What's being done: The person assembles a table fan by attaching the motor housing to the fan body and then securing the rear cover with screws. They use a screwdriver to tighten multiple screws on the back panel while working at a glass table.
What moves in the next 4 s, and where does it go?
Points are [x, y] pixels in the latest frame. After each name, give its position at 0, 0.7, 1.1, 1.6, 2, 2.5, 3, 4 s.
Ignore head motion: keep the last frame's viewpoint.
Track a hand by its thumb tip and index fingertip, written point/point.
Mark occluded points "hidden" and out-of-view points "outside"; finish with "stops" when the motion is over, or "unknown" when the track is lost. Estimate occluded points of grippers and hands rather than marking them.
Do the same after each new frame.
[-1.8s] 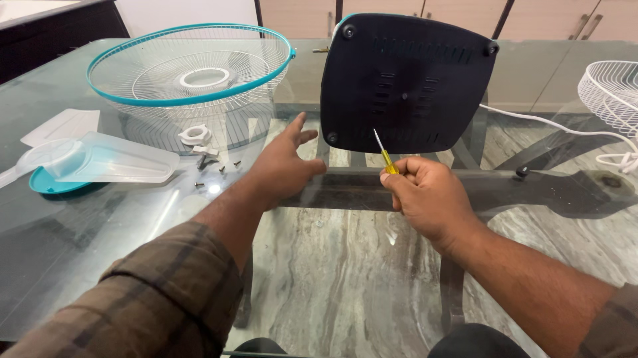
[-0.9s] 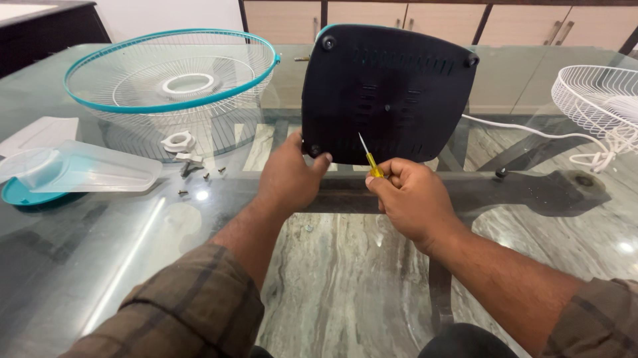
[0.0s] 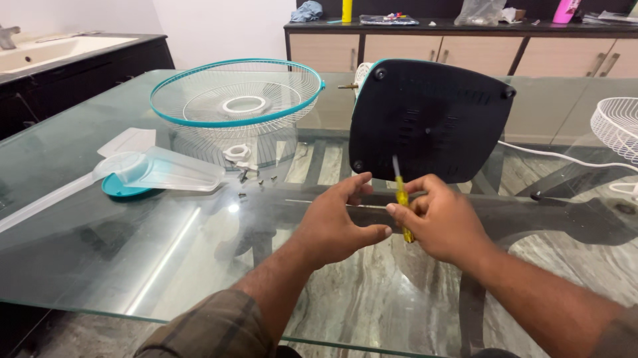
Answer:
yellow-handled screwdriver: [402, 197] [369, 207] [370, 205] [369, 204] [369, 204] [370, 201] stops
left hand: [386, 234]/[366, 174] [388, 244]/[367, 188] [393, 243]/[367, 188] [393, 238]/[364, 186] [389, 231]/[364, 185] [393, 231]/[363, 192] stops
right hand: [390, 205]/[407, 193] [371, 194]/[353, 198] [372, 191]/[353, 199] [377, 191]/[358, 198] [376, 196]/[363, 206] [369, 195]/[367, 206] [377, 192]/[362, 202] [373, 192]/[367, 203]

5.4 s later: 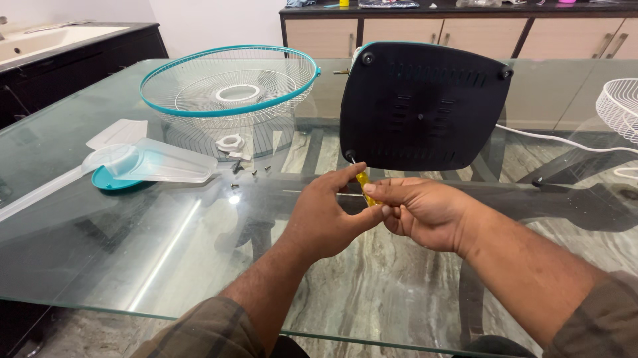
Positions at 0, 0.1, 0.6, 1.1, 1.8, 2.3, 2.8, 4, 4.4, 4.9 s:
right hand: [372, 183]/[367, 194] [372, 181]/[364, 195] [375, 184]/[366, 196] [380, 182]/[364, 192] [386, 184]/[363, 190] [380, 179]/[367, 190] [386, 177]/[370, 185] [380, 185]/[367, 186] [389, 185]/[367, 178] [385, 184]/[370, 181]

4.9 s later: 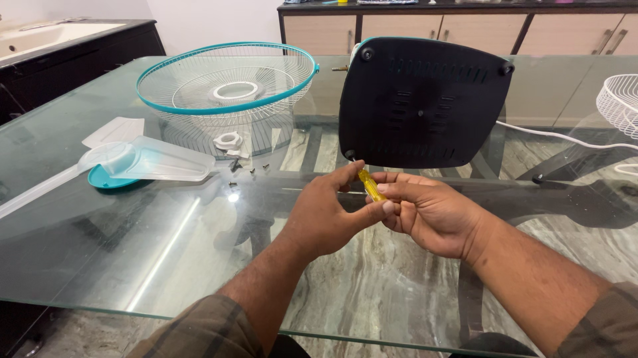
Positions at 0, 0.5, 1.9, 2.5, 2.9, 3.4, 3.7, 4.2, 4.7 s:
yellow-handled screwdriver: [367, 182] [369, 185] [372, 190] [388, 176] [384, 178] stops
left hand: [391, 210]/[359, 166] [343, 170]/[335, 168] [343, 147]/[347, 154] [345, 148]/[348, 156] [345, 148]/[348, 157] [348, 146]/[354, 159] [345, 147]/[348, 156] stops
right hand: [385, 182]/[369, 179] [380, 186]/[369, 181] [379, 197]/[373, 187] [401, 185]/[389, 174] stops

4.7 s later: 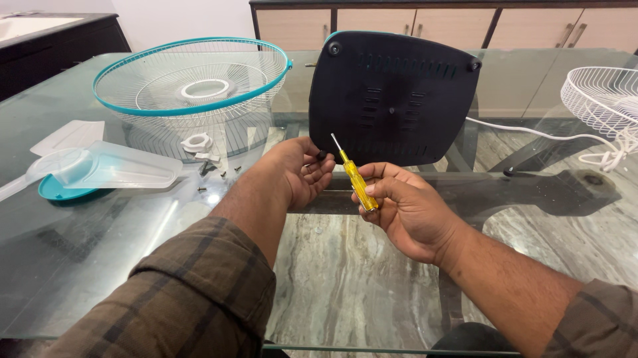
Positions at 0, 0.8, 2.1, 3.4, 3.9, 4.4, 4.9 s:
yellow-handled screwdriver: [354, 176] [353, 175] [398, 172] [407, 165] [519, 156] [533, 166] [527, 167]
black rubber foot with screw: [321, 155] [321, 151] [346, 173] [365, 180] [492, 168] [513, 174] [511, 176]
left hand: [317, 149]/[321, 154] [324, 142]/[318, 150] [348, 174]/[351, 165] [360, 179]/[362, 176] [355, 176]/[356, 177] stops
right hand: [369, 185]/[359, 175] [368, 185]/[358, 173] [386, 177]/[387, 180] [373, 174]/[372, 176] [495, 167]/[500, 166] [519, 178]/[526, 177] [517, 177]/[527, 175]

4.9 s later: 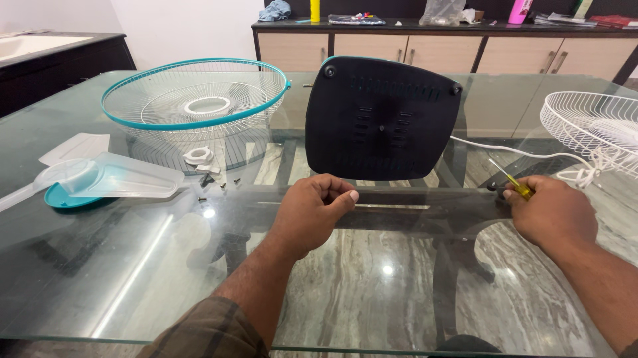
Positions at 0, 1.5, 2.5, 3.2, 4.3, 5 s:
yellow-handled screwdriver: [516, 185] [398, 211] [388, 186] [405, 150] [339, 115] [338, 114]
left hand: [354, 195]/[354, 195] [376, 214]/[369, 198] [349, 188]/[350, 189] [364, 170]/[363, 174] [348, 102]/[345, 121] [351, 100]/[337, 125]
right hand: [507, 195]/[517, 193] [407, 224]/[394, 208] [405, 204]/[399, 191] [416, 161]/[401, 166] [355, 119]/[331, 131] [346, 118]/[334, 132]

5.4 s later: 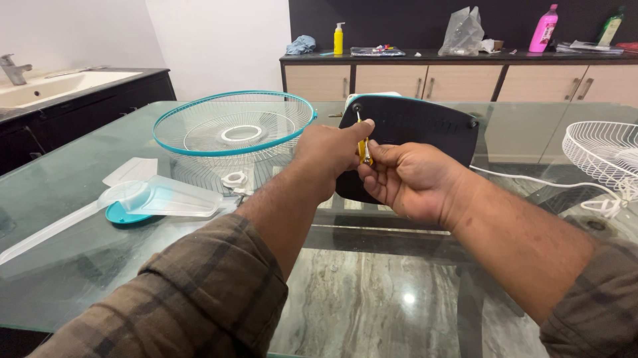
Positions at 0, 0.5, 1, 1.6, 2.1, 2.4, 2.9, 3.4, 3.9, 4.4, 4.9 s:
yellow-handled screwdriver: [363, 142] [366, 135] [367, 137] [368, 138] [370, 137] [363, 144] [359, 134] [356, 134] [355, 143] [352, 153] [357, 149]
small metal screw in rubber foot: [356, 107] [355, 109] [358, 108] [353, 111] [352, 110] [350, 112] [344, 110] [340, 111] [345, 109] stops
left hand: [368, 124]/[357, 150] [365, 114]/[358, 142] [364, 118]/[361, 141] [364, 118]/[362, 134] [365, 119]/[368, 135] [366, 124]/[360, 139] [348, 124]/[367, 130] [350, 118]/[353, 130] [345, 130]/[357, 136] [336, 158]/[327, 118] [342, 135]/[340, 138]
right hand: [374, 141]/[359, 152] [377, 127]/[365, 140] [372, 127]/[365, 142] [371, 126]/[365, 144] [381, 129]/[373, 144] [369, 141]/[362, 154] [375, 136]/[361, 139] [368, 128]/[359, 144] [366, 147]/[356, 153] [366, 162]/[352, 174] [369, 157]/[350, 166]

